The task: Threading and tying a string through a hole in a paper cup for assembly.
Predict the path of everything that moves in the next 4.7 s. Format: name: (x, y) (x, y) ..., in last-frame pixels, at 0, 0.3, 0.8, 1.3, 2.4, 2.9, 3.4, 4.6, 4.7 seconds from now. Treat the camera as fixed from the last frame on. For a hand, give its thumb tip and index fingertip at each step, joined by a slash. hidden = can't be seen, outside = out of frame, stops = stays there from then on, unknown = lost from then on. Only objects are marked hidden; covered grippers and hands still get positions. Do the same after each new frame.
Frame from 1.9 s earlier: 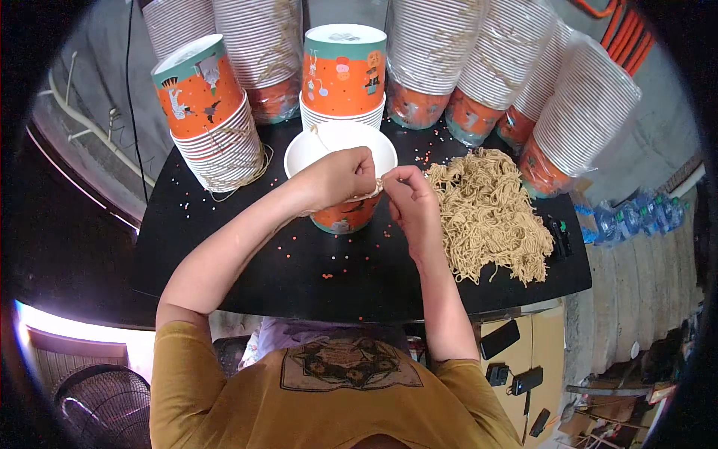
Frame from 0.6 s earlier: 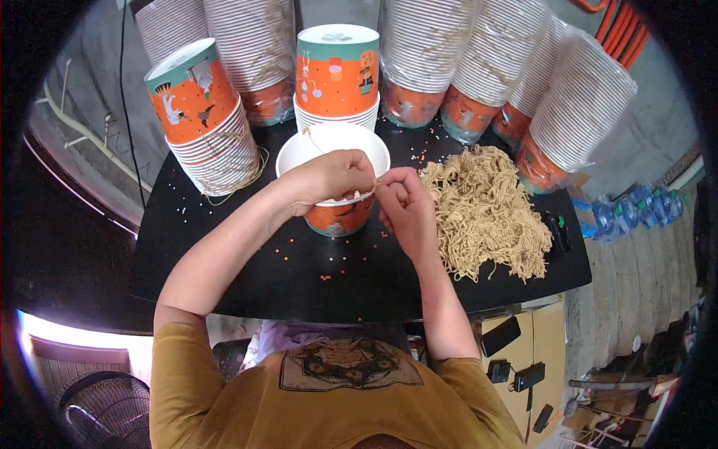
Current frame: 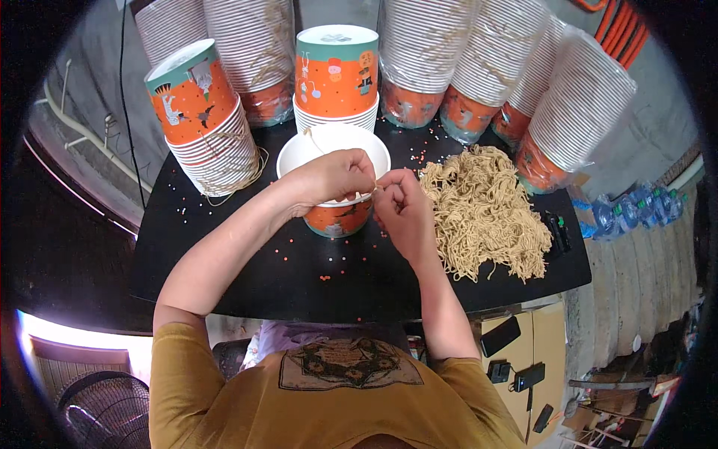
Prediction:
orange printed paper cup: (334, 182) (334, 182) (335, 182) (334, 182) (330, 179) (325, 172) (308, 195) (193, 89) (193, 89)
tan twine string: (375, 187) (376, 186) (376, 186) (378, 186) (384, 176) (379, 151) (378, 142) hidden hidden
left hand: (374, 189)/(370, 185) (374, 190)/(372, 187) (373, 190)/(371, 186) (370, 188)/(367, 189) (377, 192)/(369, 188) (355, 199)/(346, 197) (275, 195)/(274, 182) (145, 95)/(172, 89) (146, 95)/(174, 90)
right hand: (376, 193)/(383, 189) (381, 190)/(385, 190) (388, 184)/(389, 191) (390, 185)/(391, 190) (400, 166)/(395, 163) (406, 150)/(397, 146) (400, 154)/(395, 146) (217, 56)/(230, 71) (218, 61)/(227, 76)

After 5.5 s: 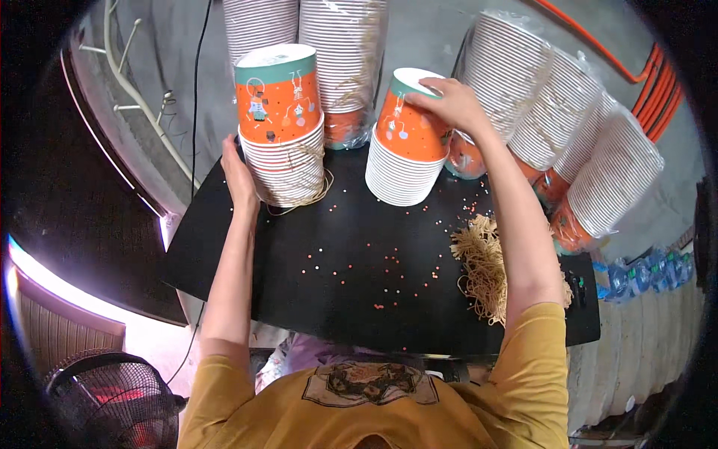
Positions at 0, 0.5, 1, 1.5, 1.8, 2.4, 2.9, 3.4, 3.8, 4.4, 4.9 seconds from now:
orange printed paper cup: (415, 116) (419, 113) (441, 69) (417, 198) (398, 215) (403, 220) stops
tan twine string: hidden hidden hidden hidden hidden (533, 228) (582, 193) (524, 197) (541, 214) (470, 271) (457, 285)
left hand: (225, 143)/(234, 136) (220, 168)/(221, 154) (358, 142)/(362, 134) (383, 224)/(391, 203) (384, 254)/(404, 240) (399, 258)/(412, 241) (398, 261)/(413, 239) (517, 204)/(518, 197) (460, 292)/(461, 292) (440, 304)/(442, 315) (415, 304)/(407, 309)
right hand: (410, 98)/(425, 83) (417, 90)/(427, 82) (453, 52)/(471, 32) (478, 253)/(479, 236) (544, 267)/(545, 259) (535, 228)/(537, 221) (621, 154)/(617, 149) (546, 170)/(538, 165) (576, 180)/(569, 182) (499, 249)/(495, 252) (417, 294)/(408, 283)

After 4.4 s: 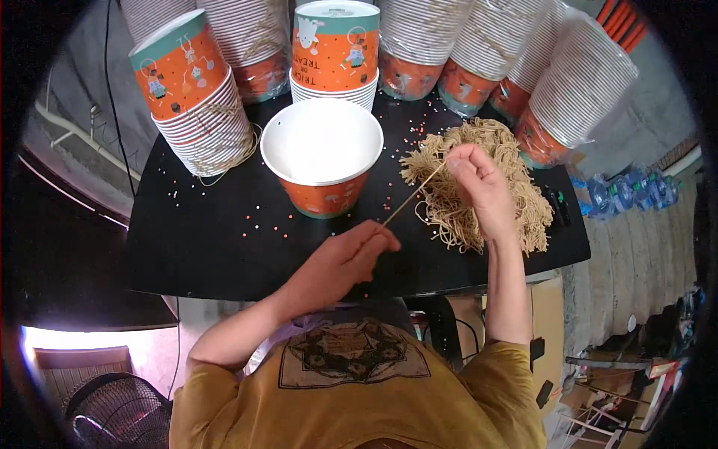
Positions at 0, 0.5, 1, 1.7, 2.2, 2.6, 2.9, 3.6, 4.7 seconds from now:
orange printed paper cup: (322, 157) (322, 157) (334, 154) (304, 161) (290, 160) (292, 158) (297, 159) (302, 152) (314, 154)
tan twine string: (416, 192) (404, 211) (375, 205) (361, 181) (337, 185) (343, 181) (344, 177) (367, 214) (335, 183)
left hand: (384, 237)/(393, 249) (358, 242)/(354, 249) (348, 171)/(345, 156) (255, 143)/(263, 143) (273, 124)/(273, 138) (289, 119)/(289, 136) (301, 123)/(302, 141) (311, 156)/(314, 151) (310, 160)/(320, 144)
right hand: (448, 162)/(445, 166) (356, 230)/(346, 219) (385, 211)/(378, 217) (369, 174)/(352, 174) (342, 192)/(335, 190) (349, 185)/(340, 189) (354, 179)/(343, 179) (361, 172)/(345, 161) (341, 187)/(345, 182)

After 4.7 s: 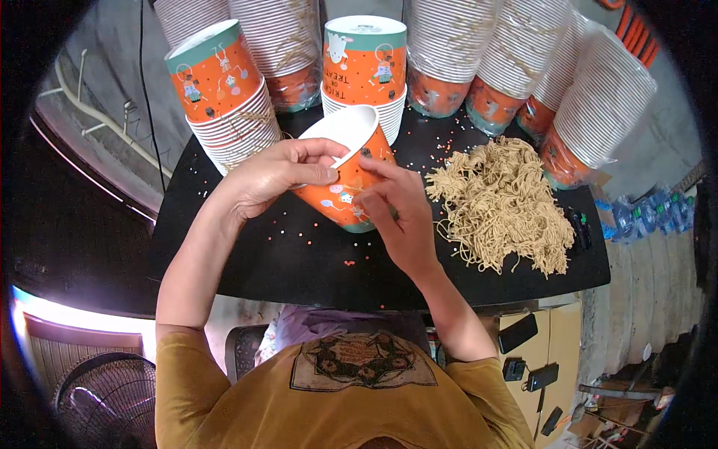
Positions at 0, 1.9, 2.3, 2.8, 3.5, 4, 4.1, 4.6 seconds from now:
tan twine string: (359, 195) (371, 181) (378, 191) (379, 186) (394, 157) (402, 175) (403, 190) (398, 171)
left hand: (337, 172)/(347, 158) (369, 179)/(379, 176) (372, 180)/(368, 184) (369, 167)/(362, 171) (397, 166)/(394, 173) (393, 169)/(392, 177) (396, 170)/(392, 178) (394, 167)/(393, 171)
right hand: (365, 200)/(369, 196) (381, 187)/(385, 195) (383, 190)/(383, 194) (390, 194)/(391, 197) (402, 126)/(397, 126) (417, 144)/(420, 139) (417, 162)/(422, 155) (384, 187)/(393, 191)

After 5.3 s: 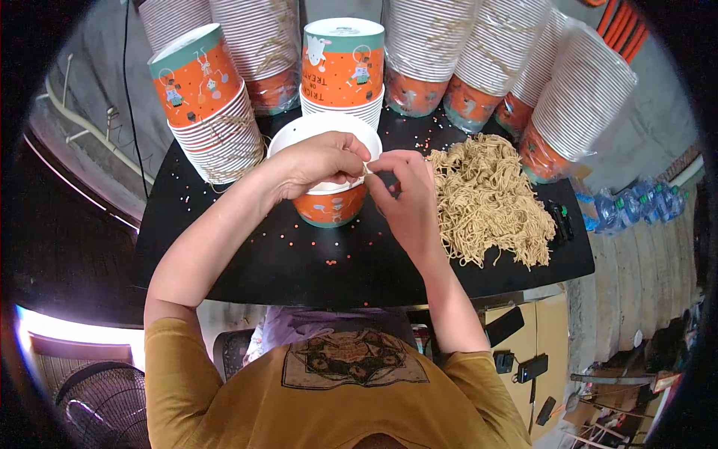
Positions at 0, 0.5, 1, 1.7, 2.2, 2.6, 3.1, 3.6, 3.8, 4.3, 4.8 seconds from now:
left hand: (362, 173)/(367, 161) (363, 176)/(364, 162) (362, 181)/(365, 166) (356, 172)/(355, 165) (361, 178)/(357, 174) (361, 175)/(362, 162) (361, 174)/(361, 159) (358, 172)/(354, 165) (361, 172)/(359, 164) (357, 170)/(353, 169) (367, 161)/(366, 165)

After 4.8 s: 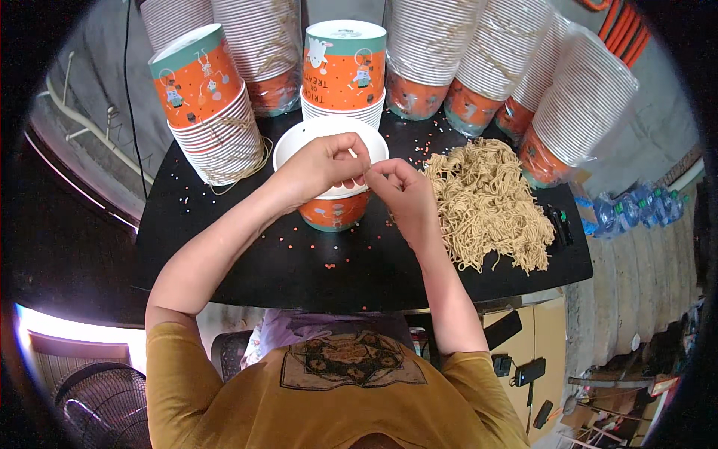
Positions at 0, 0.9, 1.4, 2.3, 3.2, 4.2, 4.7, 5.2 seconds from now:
tan twine string: (366, 176) (376, 171) (378, 172) (380, 176) (380, 175) (379, 174) (383, 182) (359, 183)
left hand: (366, 165)/(365, 169) (374, 180)/(369, 182) (373, 182)/(372, 177) (374, 182)/(374, 177) (378, 179)/(376, 175) (369, 165)/(366, 169) (353, 196)/(345, 182) (340, 197)/(345, 174)
right hand: (369, 177)/(371, 180) (381, 169)/(381, 169) (386, 170)/(386, 172) (383, 177)/(385, 175) (382, 176)/(384, 175) (389, 174)/(389, 172) (403, 169)/(399, 161) (364, 167)/(360, 154)

